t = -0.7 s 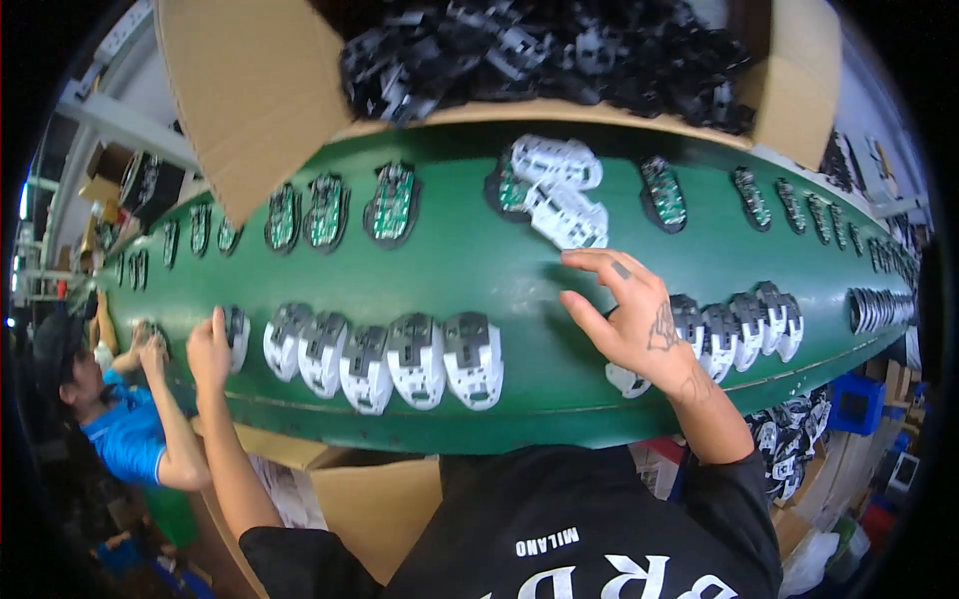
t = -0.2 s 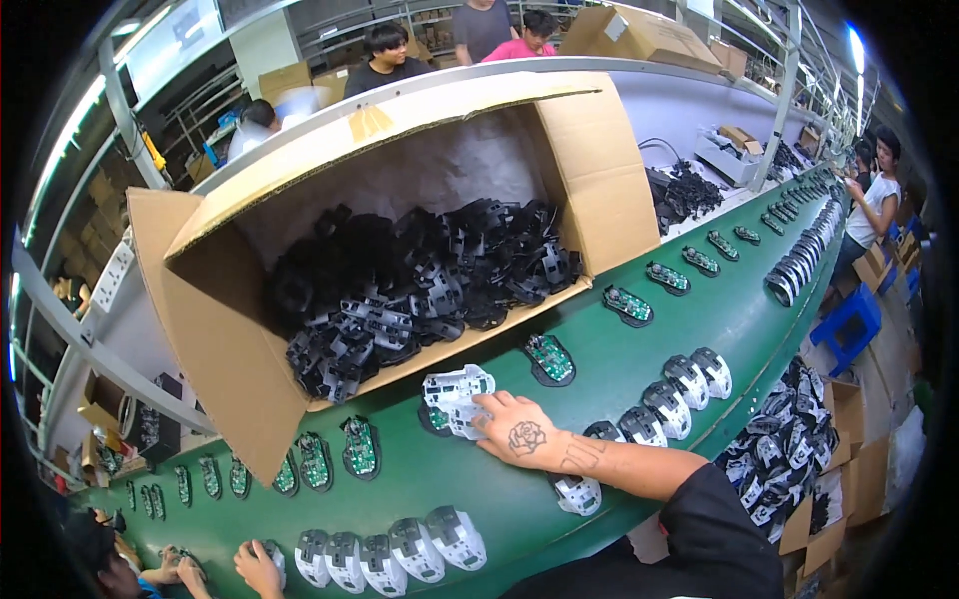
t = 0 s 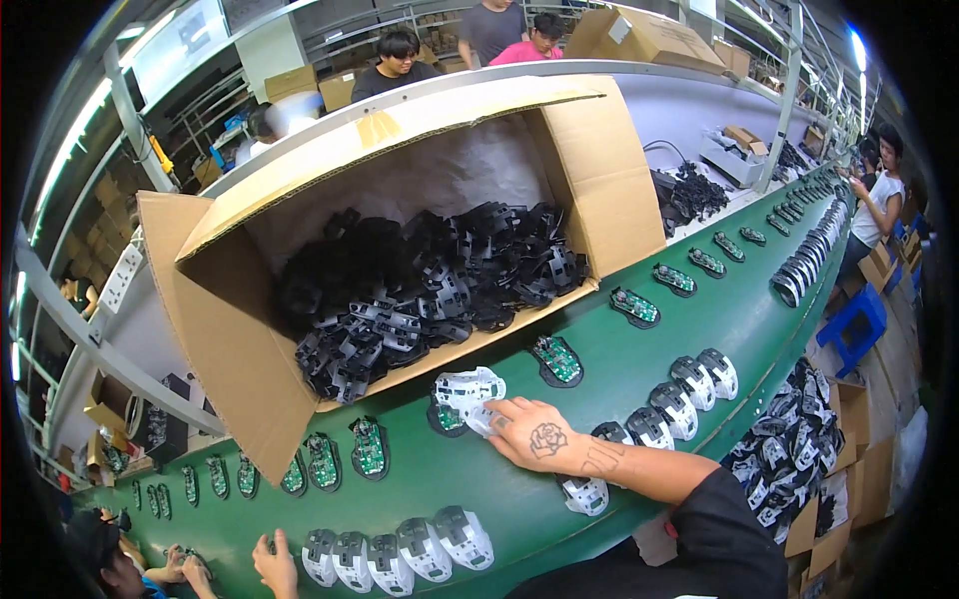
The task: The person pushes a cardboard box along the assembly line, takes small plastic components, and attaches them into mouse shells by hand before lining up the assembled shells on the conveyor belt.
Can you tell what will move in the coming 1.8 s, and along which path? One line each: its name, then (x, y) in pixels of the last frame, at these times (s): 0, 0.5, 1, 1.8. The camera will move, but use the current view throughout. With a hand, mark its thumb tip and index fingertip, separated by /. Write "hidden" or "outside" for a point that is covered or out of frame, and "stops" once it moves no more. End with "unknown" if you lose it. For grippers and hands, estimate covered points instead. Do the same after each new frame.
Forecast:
white mouse shell: (484, 418) (456, 489) (457, 570) (461, 578)
left hand: (272, 534)/(264, 537) (318, 558)/(278, 546) (477, 593)/(456, 557) outside/(467, 561)
right hand: (496, 441)/(497, 423) (472, 506)/(462, 488) (481, 523)/(461, 501) (520, 238)/(522, 223)

